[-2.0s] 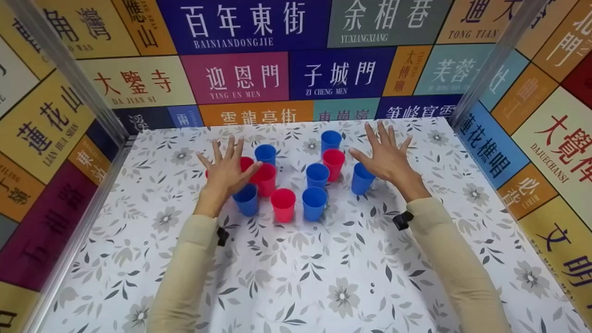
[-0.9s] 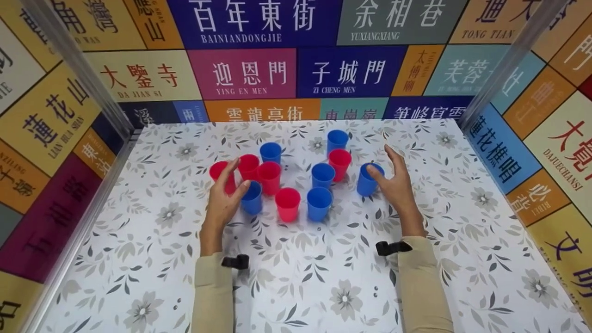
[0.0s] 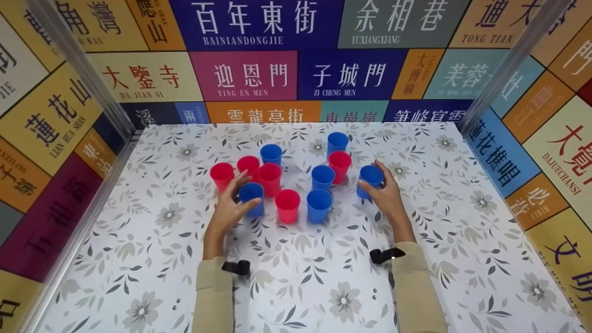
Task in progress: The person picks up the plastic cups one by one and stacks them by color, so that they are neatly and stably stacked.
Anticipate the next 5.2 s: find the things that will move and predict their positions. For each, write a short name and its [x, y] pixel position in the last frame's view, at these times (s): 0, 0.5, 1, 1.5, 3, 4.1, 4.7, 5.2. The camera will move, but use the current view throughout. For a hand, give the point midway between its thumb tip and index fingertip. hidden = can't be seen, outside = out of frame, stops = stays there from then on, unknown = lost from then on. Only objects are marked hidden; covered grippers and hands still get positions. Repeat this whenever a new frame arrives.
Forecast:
blue plastic cup: [252, 200] [257, 206] [257, 205] [252, 201] [306, 158] [368, 149] [371, 159] [369, 177]
left hand: [260, 180] [262, 187] [267, 194] [261, 186] [317, 143] [379, 134] [382, 145] [383, 153]

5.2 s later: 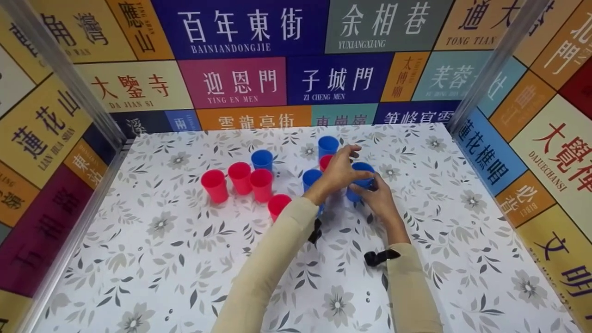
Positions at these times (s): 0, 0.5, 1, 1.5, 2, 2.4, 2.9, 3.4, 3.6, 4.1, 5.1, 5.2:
left hand: [372, 156] [348, 142] [311, 127] [288, 129] [275, 139] [270, 143] [270, 146] [271, 149] [271, 151] [271, 153] [275, 143] [276, 142]

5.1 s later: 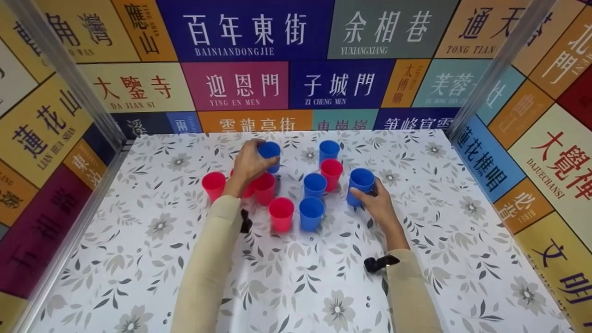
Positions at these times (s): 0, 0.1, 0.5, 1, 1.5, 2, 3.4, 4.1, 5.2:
blue plastic cup: [270, 156] [271, 155] [276, 155] [292, 153] [318, 154] [342, 156] [361, 181] stops
left hand: [277, 146] [278, 145] [284, 144] [300, 142] [326, 142] [352, 143] [370, 159] [349, 164] [325, 191]

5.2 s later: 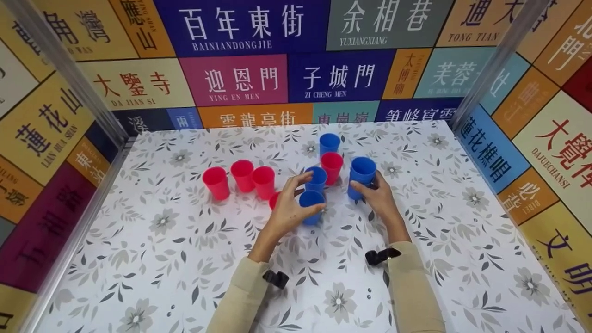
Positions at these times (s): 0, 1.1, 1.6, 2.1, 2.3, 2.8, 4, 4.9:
blue plastic cup: [312, 207] [312, 207] [312, 207] [315, 209] [316, 209] [317, 207] [336, 194] [368, 164]
left hand: [325, 184] [314, 206] [313, 206] [320, 198] [322, 196] [324, 193] [346, 184] [377, 155]

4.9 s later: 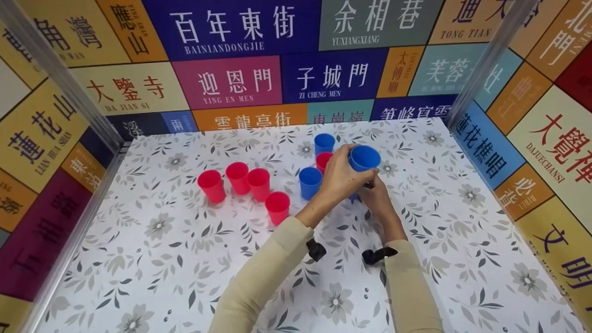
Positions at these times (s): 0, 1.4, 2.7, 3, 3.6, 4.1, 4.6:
left hand: [371, 154] [371, 146] [343, 169] [332, 170] [321, 167] stops

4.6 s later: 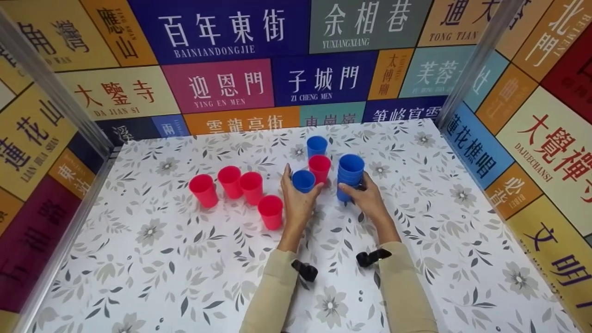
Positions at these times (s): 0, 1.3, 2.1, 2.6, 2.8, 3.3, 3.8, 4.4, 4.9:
blue plastic cup: [303, 183] [303, 182] [312, 158] [325, 148] [330, 143] [337, 137] [349, 142] [351, 166] [351, 166]
left hand: [309, 169] [308, 174] [318, 147] [334, 135] [340, 131] [347, 125] [356, 129] [358, 138] [339, 129]

